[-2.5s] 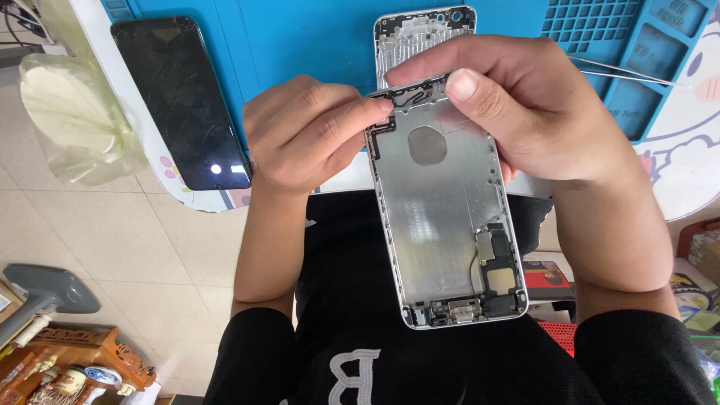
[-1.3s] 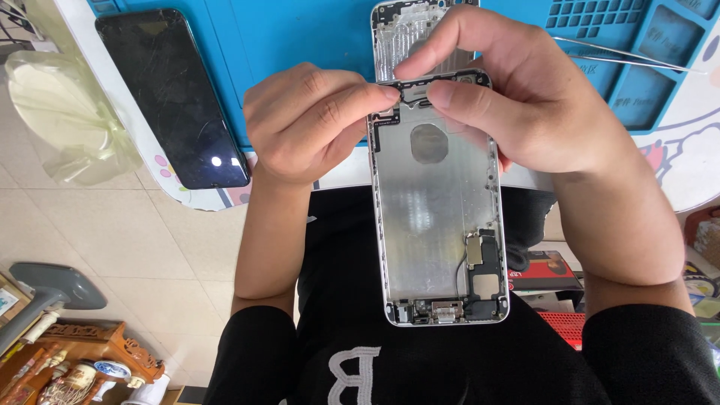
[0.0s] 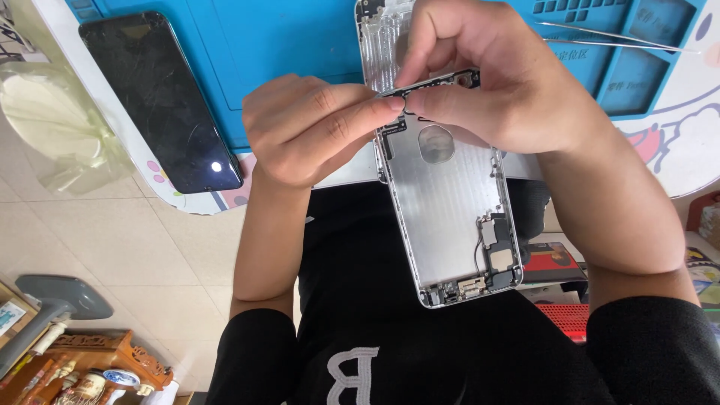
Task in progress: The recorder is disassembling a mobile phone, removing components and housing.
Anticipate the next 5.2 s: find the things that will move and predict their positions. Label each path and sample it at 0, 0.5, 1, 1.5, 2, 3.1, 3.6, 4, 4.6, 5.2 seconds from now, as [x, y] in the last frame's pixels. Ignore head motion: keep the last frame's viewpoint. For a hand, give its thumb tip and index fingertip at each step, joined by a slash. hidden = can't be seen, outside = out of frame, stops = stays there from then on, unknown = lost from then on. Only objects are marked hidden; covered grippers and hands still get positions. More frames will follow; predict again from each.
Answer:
silver phone housing with speaker and components: [446, 189] [447, 190] [445, 185] [447, 187] [453, 193] [419, 239] [420, 240] [419, 242] [425, 242] [429, 240]
gold precision screwdriver: hidden hidden hidden hidden hidden [532, 86] [532, 86] [548, 89] outside outside
left hand: [402, 107]/[394, 104] [403, 116]/[396, 107] [401, 118]/[393, 107] [404, 122]/[396, 111] [404, 106]/[397, 98] [337, 103]/[363, 122] [336, 107]/[359, 129] [342, 110]/[361, 134] [371, 117]/[369, 132] [376, 118]/[371, 127]
right hand: [408, 105]/[415, 84] [408, 105]/[418, 85] [407, 117]/[422, 94] [409, 116]/[425, 97] [412, 102]/[424, 93] outside/[496, 19] [547, 94]/[588, 65] [536, 87]/[567, 79] [564, 1]/outside outside

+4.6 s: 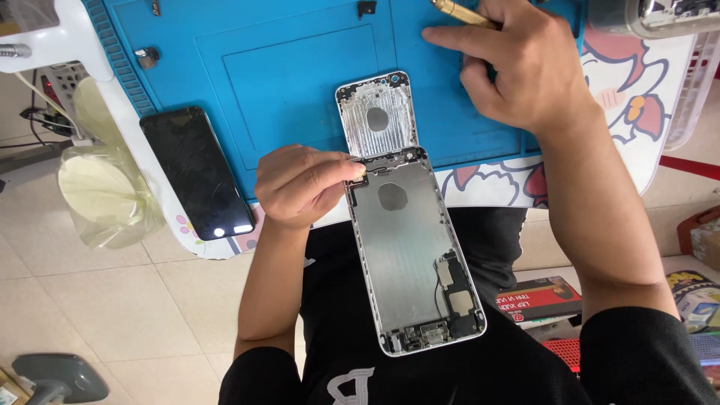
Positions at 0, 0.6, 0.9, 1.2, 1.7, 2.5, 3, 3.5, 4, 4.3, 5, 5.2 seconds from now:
silver phone housing with speaker and components: [409, 250] [412, 247] [410, 247] [412, 245] [416, 243] [417, 240] stops
gold precision screwdriver: [464, 12] [480, 26] [488, 33] [490, 43] [443, 38] [442, 41] [443, 39] [443, 42] [486, 88] [488, 97] [510, 56] [500, 57]
left hand: [357, 155]/[356, 165] [361, 155]/[357, 162] [355, 151]/[355, 162] [360, 156]/[356, 163] [365, 162]/[360, 165] stops
right hand: [486, 64]/[444, 40] [493, 36]/[469, 37] [463, 26]/[483, 33] [536, 8]/[495, 33] [463, 29]/[459, 25] [462, 31]/[454, 30] [471, 26]/[457, 42] [473, 28]/[456, 46] [454, 77]/[444, 78] [450, 85]/[427, 76] [482, 70]/[472, 71] [477, 68]/[464, 71]

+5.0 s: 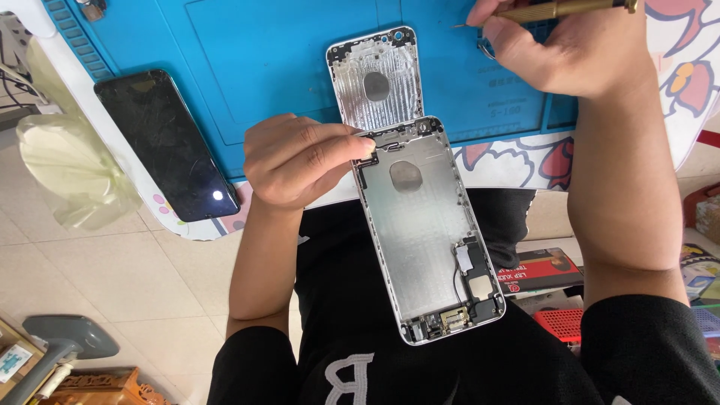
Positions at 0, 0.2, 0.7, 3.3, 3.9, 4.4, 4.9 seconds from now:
silver phone housing with speaker and components: [425, 228] [425, 227] [425, 226] [429, 224] [441, 216] [437, 204] [432, 194]
gold precision screwdriver: [551, 10] [538, 12] [522, 11] hidden [494, 98] [483, 114] [479, 116]
left hand: [372, 141]/[366, 141] [372, 141]/[366, 140] [374, 142]/[365, 141] [376, 143]/[370, 140] [384, 137]/[378, 124] [377, 132]/[381, 121] [374, 133]/[381, 116]

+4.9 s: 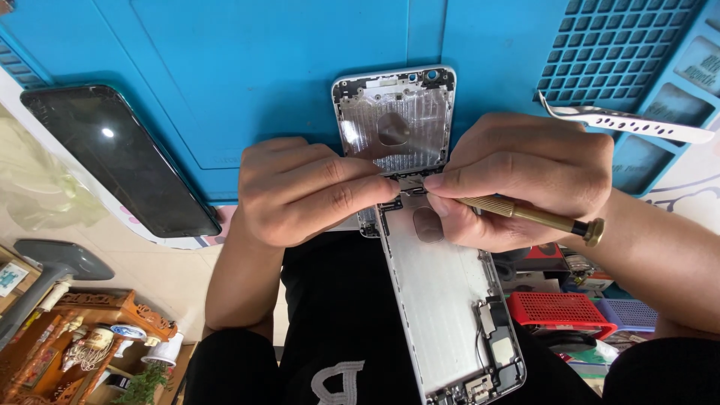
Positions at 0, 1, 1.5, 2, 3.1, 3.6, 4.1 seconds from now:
silver phone housing with speaker and components: [446, 292] [411, 313] [422, 304] [420, 304] [420, 300] [414, 304] [409, 297]
gold precision screwdriver: [518, 211] [547, 161] [495, 185] [496, 192] [462, 247] [434, 222] [439, 245]
left hand: [383, 196]/[394, 181] [377, 207]/[386, 189] [384, 187]/[386, 167] [387, 181]/[392, 170] [382, 182]/[386, 165] [378, 183]/[382, 162] [370, 179]/[382, 168]
right hand: [430, 189]/[442, 179] [451, 193]/[454, 178] [419, 202]/[427, 186] [420, 201]/[425, 184] [426, 214]/[408, 204] [428, 191]/[403, 256] [438, 214]/[420, 256]

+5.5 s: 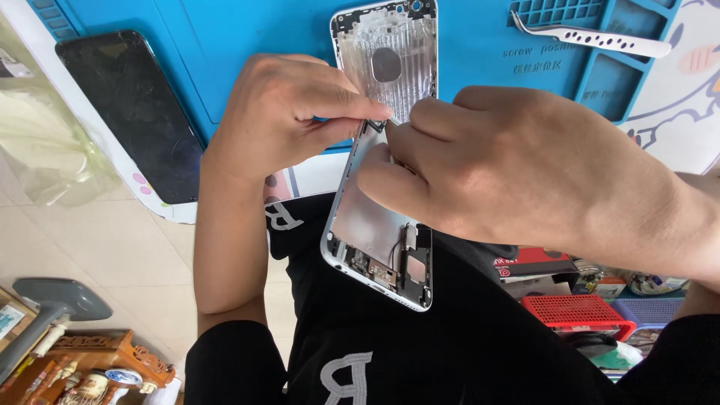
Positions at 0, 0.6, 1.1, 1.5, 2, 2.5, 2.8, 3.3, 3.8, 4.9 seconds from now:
silver phone housing with speaker and components: [377, 227] [382, 217] [390, 212] [385, 211] [400, 197] [399, 190] [400, 184] [400, 177] [372, 209] [276, 158]
gold precision screwdriver: [393, 124] [389, 139] hidden hidden hidden hidden hidden hidden [480, 100] [461, 44]
left hand: [365, 136]/[384, 113] [361, 137]/[377, 119] [363, 134]/[375, 121] [360, 139]/[375, 125] [358, 142]/[366, 129] [356, 138]/[363, 126] [356, 137]/[362, 127] [358, 139]/[366, 129] [353, 141]/[364, 136] [218, 141]/[198, 129]
right hand: [427, 161]/[417, 152] [432, 175]/[432, 164] [432, 162]/[426, 142] [388, 185]/[414, 170] [395, 182]/[404, 155] [393, 181]/[399, 158] [389, 179]/[396, 159] [386, 180]/[405, 158] [533, 110]/[501, 113] [454, 124]/[466, 69]

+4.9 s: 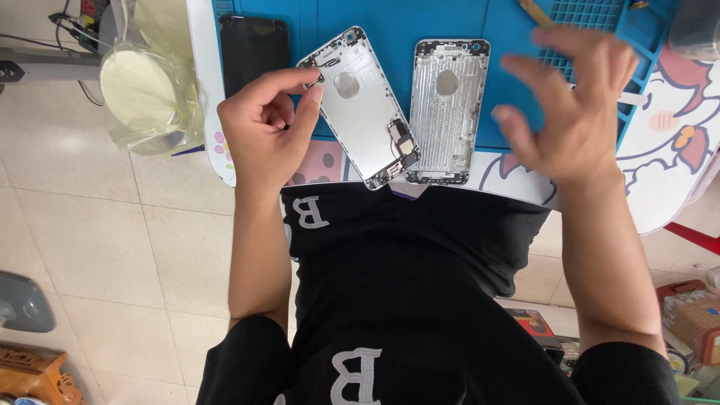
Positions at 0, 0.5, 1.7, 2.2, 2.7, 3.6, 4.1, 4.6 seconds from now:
silver phone housing with speaker and components: [360, 109] [368, 102] [393, 125] [400, 124] [400, 126] [401, 119] stops
bare silver phone housing: [447, 111] [452, 109] [467, 93] [446, 20] stops
small black phone component: hidden hidden outside outside outside [391, 76] [372, 47] [359, 45]
left hand: [318, 88]/[311, 73] [324, 80]/[323, 59] [362, 74]/[359, 52] [369, 73]/[369, 49] [369, 76]/[370, 50] [360, 63]/[355, 38] [360, 98]/[360, 78] [363, 101]/[358, 55]
right hand: [495, 109]/[510, 71] [449, 199]/[438, 185] [505, 84]/[509, 78] outside outside [408, 75]/[404, 61] [392, 48]/[396, 27] [381, 46]/[382, 23]

